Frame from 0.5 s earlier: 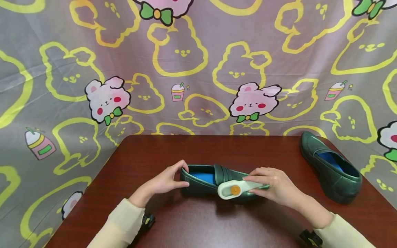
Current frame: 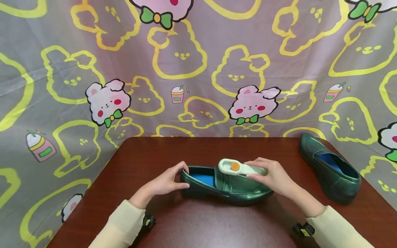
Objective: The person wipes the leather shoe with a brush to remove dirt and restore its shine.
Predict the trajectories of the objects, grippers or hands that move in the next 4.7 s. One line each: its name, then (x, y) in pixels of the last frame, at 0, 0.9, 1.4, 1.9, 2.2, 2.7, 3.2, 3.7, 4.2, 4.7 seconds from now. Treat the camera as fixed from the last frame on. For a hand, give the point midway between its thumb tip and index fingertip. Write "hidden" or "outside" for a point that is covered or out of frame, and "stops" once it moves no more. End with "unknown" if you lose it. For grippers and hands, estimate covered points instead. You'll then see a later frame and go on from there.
pale green brush with orange button: (241, 168) (245, 175) (253, 167) (261, 167) (256, 177) (265, 170) (255, 174) (250, 197) (260, 182) (263, 189)
right hand: (245, 175) (249, 177) (256, 171) (264, 171) (261, 179) (269, 175) (259, 179) (256, 197) (265, 184) (267, 191)

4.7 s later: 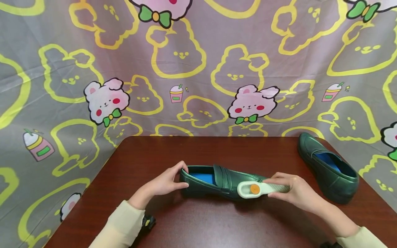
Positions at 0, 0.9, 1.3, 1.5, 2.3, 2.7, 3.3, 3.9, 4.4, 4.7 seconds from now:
pale green brush with orange button: (261, 189) (275, 174) (266, 187) (267, 187) (271, 193) (288, 181) (290, 177) (274, 170) (258, 178) (265, 169)
right hand: (266, 190) (279, 179) (271, 189) (272, 190) (275, 194) (291, 185) (294, 180) (279, 174) (263, 180) (268, 173)

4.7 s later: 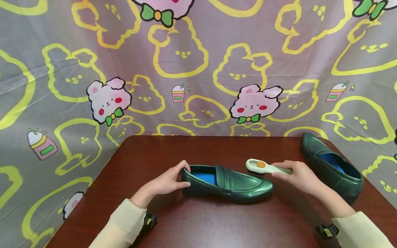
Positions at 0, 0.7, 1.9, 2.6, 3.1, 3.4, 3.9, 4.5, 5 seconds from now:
pale green brush with orange button: (267, 168) (263, 167) (268, 164) (272, 163) (277, 163) (279, 164) stops
left hand: (190, 179) (189, 179) (192, 167) (199, 171) (198, 179) (199, 183) (198, 186) (197, 184) (203, 179)
right hand: (270, 172) (266, 170) (273, 169) (277, 167) (282, 167) (284, 168) stops

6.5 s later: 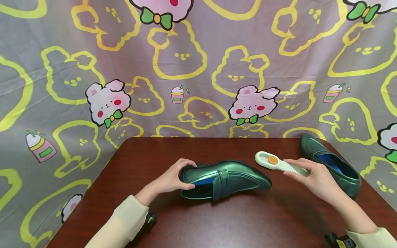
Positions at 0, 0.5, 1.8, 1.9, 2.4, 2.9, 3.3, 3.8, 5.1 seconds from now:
pale green brush with orange button: (279, 164) (279, 167) (292, 188) (295, 183) (278, 180) (269, 189) (276, 177) (271, 170) (256, 183)
right hand: (285, 168) (285, 171) (296, 189) (299, 188) (283, 182) (277, 190) (282, 181) (277, 175) (262, 184)

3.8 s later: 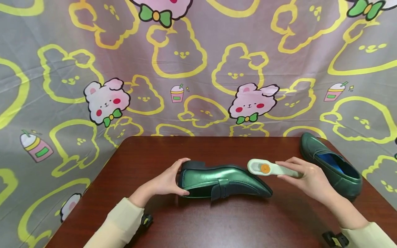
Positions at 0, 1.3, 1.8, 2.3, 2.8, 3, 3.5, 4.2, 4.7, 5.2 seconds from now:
pale green brush with orange button: (272, 169) (256, 182) (262, 172) (264, 168) (244, 188) (253, 168) (239, 186) (241, 175) (243, 166) (234, 188)
right hand: (278, 174) (263, 183) (268, 176) (269, 172) (250, 188) (259, 172) (246, 186) (247, 177) (249, 170) (240, 188)

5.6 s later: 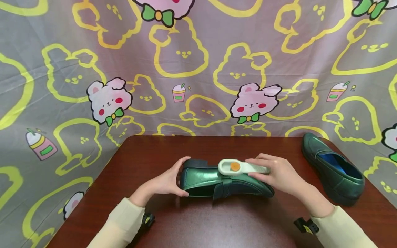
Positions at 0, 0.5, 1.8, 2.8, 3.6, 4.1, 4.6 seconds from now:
green leather loafer: (225, 182) (222, 174) (224, 183) (220, 173) (219, 172) (225, 180) (221, 185)
pale green brush with orange button: (242, 167) (232, 185) (228, 170) (216, 185) (216, 184) (226, 159) (213, 177)
right hand: (248, 171) (238, 185) (234, 173) (222, 186) (222, 184) (231, 162) (219, 177)

